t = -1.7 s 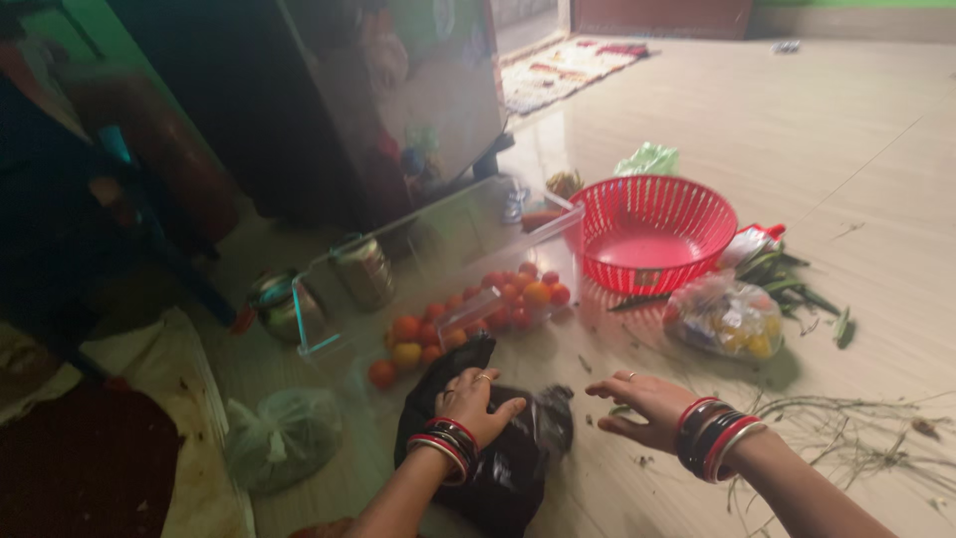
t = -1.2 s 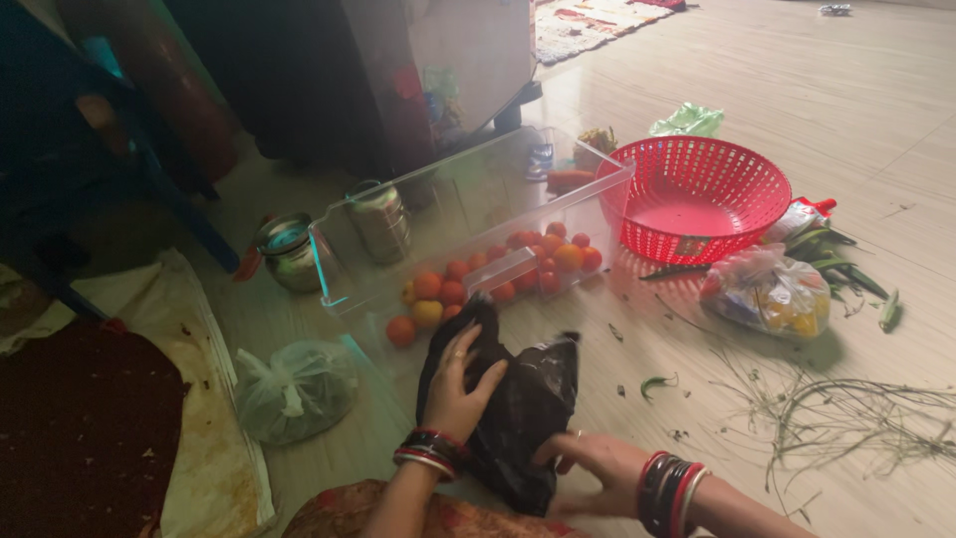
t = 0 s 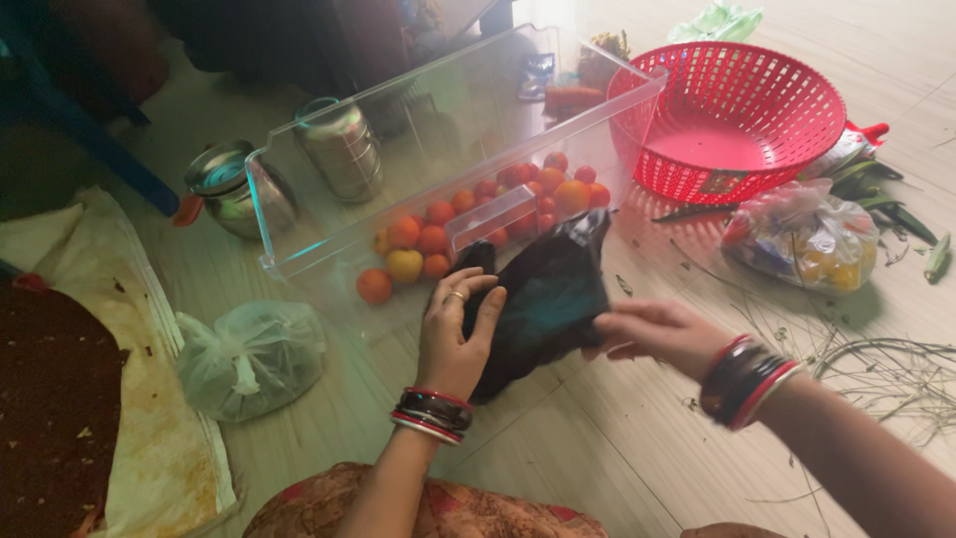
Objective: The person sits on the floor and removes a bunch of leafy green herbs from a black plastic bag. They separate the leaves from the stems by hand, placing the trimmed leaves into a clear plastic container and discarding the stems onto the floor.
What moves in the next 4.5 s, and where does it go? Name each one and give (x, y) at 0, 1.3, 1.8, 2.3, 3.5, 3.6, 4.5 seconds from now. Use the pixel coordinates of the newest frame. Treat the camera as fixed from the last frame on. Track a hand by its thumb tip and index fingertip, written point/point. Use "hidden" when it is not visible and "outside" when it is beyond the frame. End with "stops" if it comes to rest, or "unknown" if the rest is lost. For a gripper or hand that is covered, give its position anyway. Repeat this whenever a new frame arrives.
black plastic bag: (541, 303) (595, 275) (555, 329) (558, 324) (582, 321) (587, 305) (645, 236)
left hand: (499, 294)/(490, 285) (516, 327)/(516, 337) (504, 315)/(494, 324) (525, 394)/(515, 368) (509, 322)/(508, 305) (491, 300)/(494, 297) (537, 350)/(529, 310)
right hand: (611, 324)/(591, 337) (703, 261)/(697, 272) (631, 354)/(619, 310) (626, 334)/(621, 327) (652, 318)/(637, 292) (667, 290)/(648, 275) (763, 169)/(740, 147)

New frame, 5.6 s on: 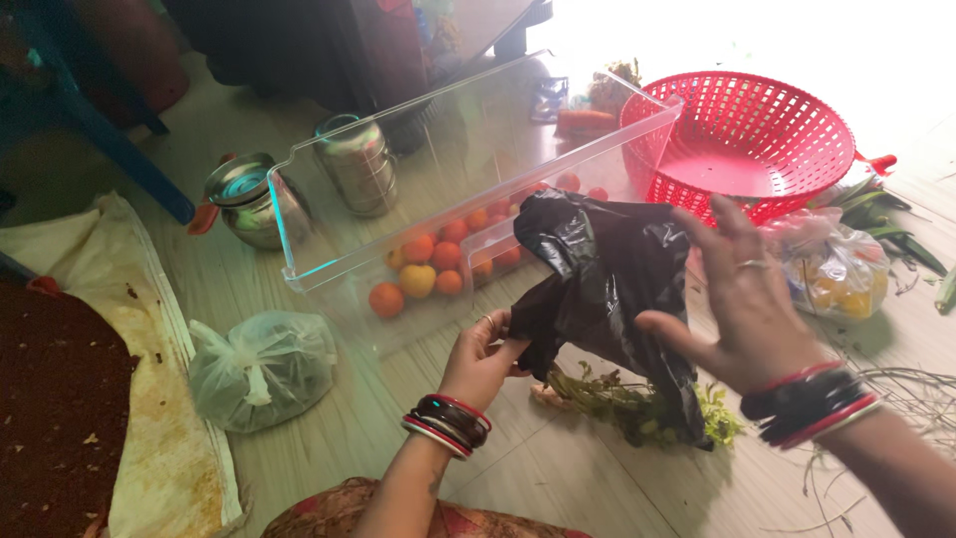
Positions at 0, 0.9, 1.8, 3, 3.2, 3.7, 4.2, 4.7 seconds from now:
black plastic bag: (612, 284) (587, 309) (761, 236) (792, 315) (789, 328) (857, 322) (855, 317) (859, 326)
bunch of leafy green herbs: (635, 407) (637, 416) (606, 399) (559, 339) (555, 332) (532, 306) (576, 348) (580, 354)
left hand: (526, 334)/(530, 322) (595, 436)/(601, 406) (538, 367)/(541, 370) (483, 325)/(489, 328) (470, 317)/(480, 322) (436, 307)/(447, 308) (486, 314)/(479, 304) (503, 332)/(470, 301)
right hand: (643, 326)/(679, 213) (609, 360)/(616, 343) (851, 189)/(850, 182) (666, 397)/(651, 363) (697, 411)/(686, 407) (763, 379)/(798, 372) (754, 374)/(749, 341) (716, 399)/(712, 390)

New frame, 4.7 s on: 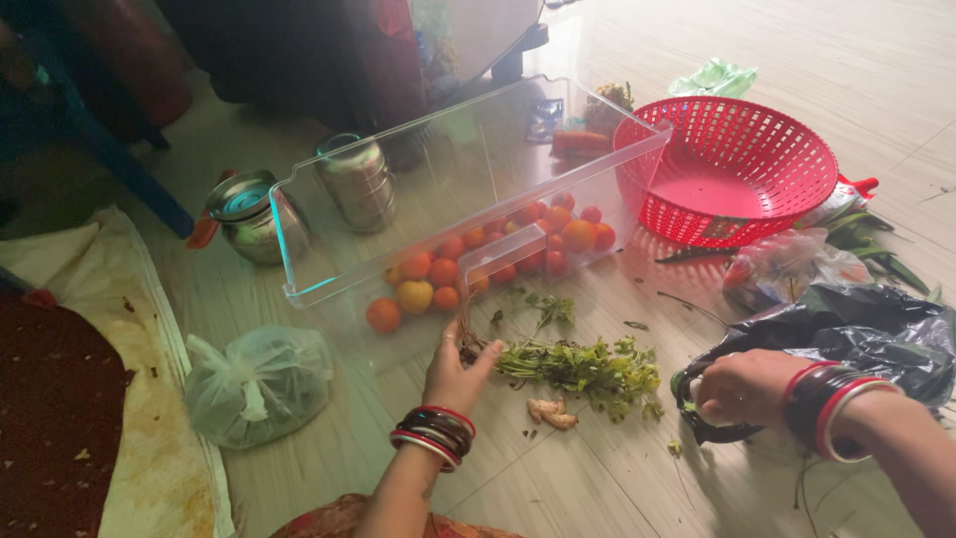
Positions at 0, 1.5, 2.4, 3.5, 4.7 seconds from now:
black plastic bag: (844, 344) (775, 347) stops
left hand: (499, 347)/(466, 315) (541, 353)/(543, 339) (554, 386)/(564, 388) (553, 387)/(561, 373) (522, 391)/(507, 357)
right hand: (708, 415)/(704, 405) (658, 334)/(656, 314) (601, 402)/(600, 387) (587, 412)/(577, 407) (651, 323)/(631, 320)

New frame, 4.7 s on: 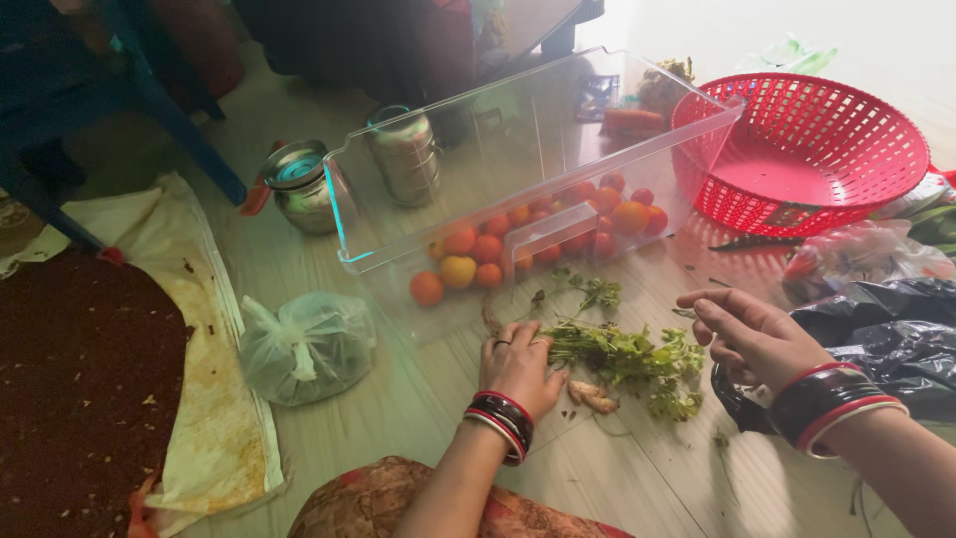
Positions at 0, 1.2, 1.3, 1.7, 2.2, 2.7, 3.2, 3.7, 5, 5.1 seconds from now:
bunch of leafy green herbs: (624, 357) (616, 366) (617, 363) (615, 366) (621, 368) (621, 368) (621, 368) (634, 376) stops
left hand: (563, 375)/(549, 339) (562, 365)/(551, 355) (555, 372)/(543, 356) (565, 372)/(548, 365) (544, 356)/(508, 336) (555, 294)/(592, 318) (547, 287)/(591, 315) (604, 360)/(608, 325) (611, 355)/(614, 355) (615, 354)/(616, 352)
right hand: (707, 313)/(684, 308) (664, 351)/(648, 350) (664, 351)/(648, 352) (661, 356)/(646, 356) (661, 355)/(647, 355) (699, 316)/(679, 307) (663, 345)/(664, 330) (653, 358)/(657, 348) (641, 395)/(629, 406) (641, 387)/(627, 400)

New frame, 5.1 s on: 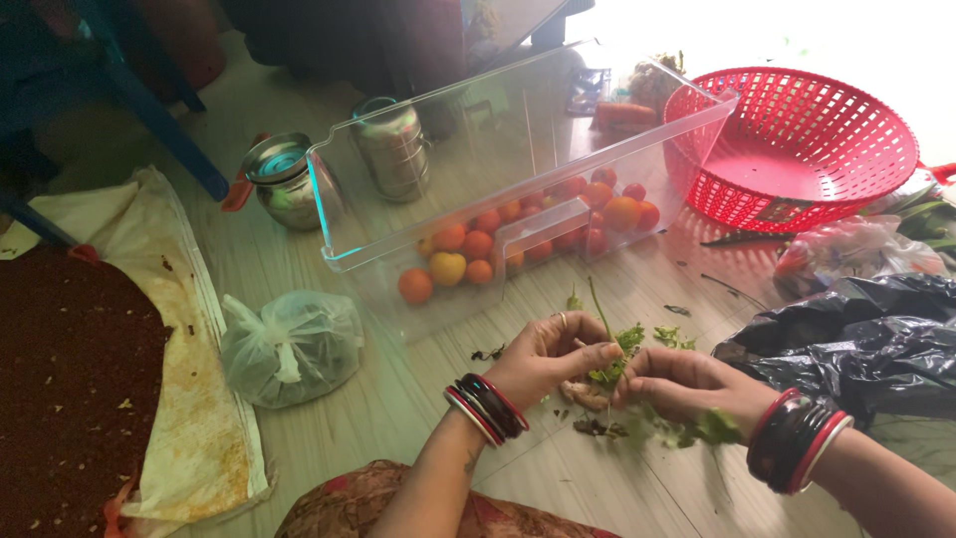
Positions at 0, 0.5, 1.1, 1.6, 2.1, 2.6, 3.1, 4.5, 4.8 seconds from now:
bunch of leafy green herbs: (630, 368) (630, 368) (627, 367) (628, 366) (605, 366) (618, 366) stops
left hand: (609, 352)/(611, 350) (609, 355)/(608, 349) (603, 349)/(603, 344) (607, 413)/(594, 404) (539, 365)/(526, 360) (564, 375)/(550, 368) (568, 382)/(556, 372) (593, 358)/(593, 352) (594, 360)/(593, 354)
right hand: (635, 385)/(621, 398) (636, 377)/(617, 390) (645, 376)/(634, 389) (695, 317)/(669, 307) (662, 334)/(642, 333) (648, 455)/(641, 459) (651, 375)/(638, 367) (647, 386)/(640, 399) (648, 392)/(636, 411)

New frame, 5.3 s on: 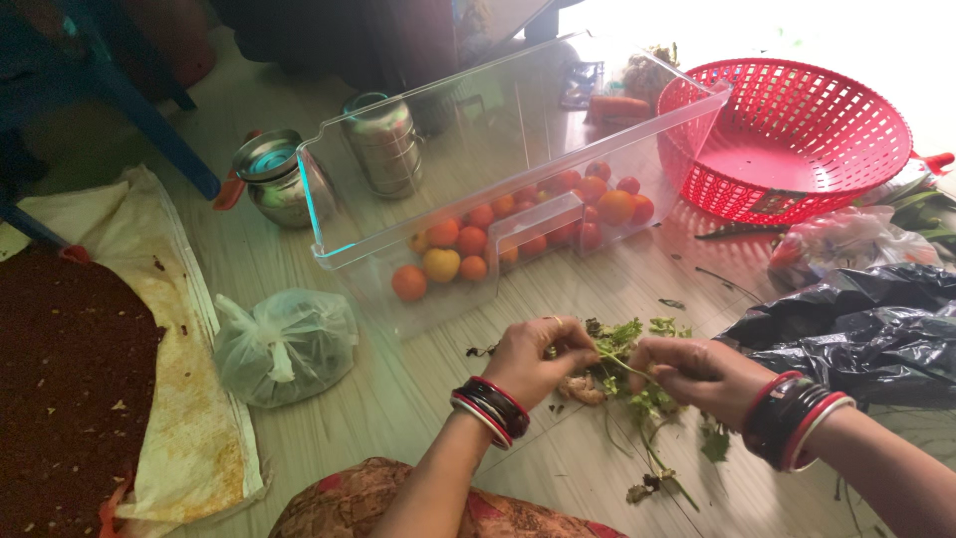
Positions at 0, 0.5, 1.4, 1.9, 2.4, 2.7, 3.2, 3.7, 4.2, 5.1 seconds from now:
bunch of leafy green herbs: (618, 359) (609, 361) (610, 362) (625, 366) (631, 356) (618, 344) (617, 322) (615, 325) (630, 332) (565, 235)
left hand: (594, 357)/(592, 350) (540, 327)/(532, 326) (565, 313)/(561, 312) (584, 358)/(569, 342) (573, 338)/(570, 348) (568, 322)/(571, 332) (537, 285)/(549, 294) (532, 284)/(548, 282) (552, 288)/(573, 287) (503, 254)/(518, 249)
right hand: (654, 381)/(637, 385) (726, 292)/(703, 279) (644, 359)/(635, 342) (664, 343)/(667, 335) (670, 321)/(665, 295) (633, 394)/(613, 343) (670, 414)/(654, 366) (654, 368)/(649, 321) (650, 390)/(624, 367) (653, 358)/(650, 335)

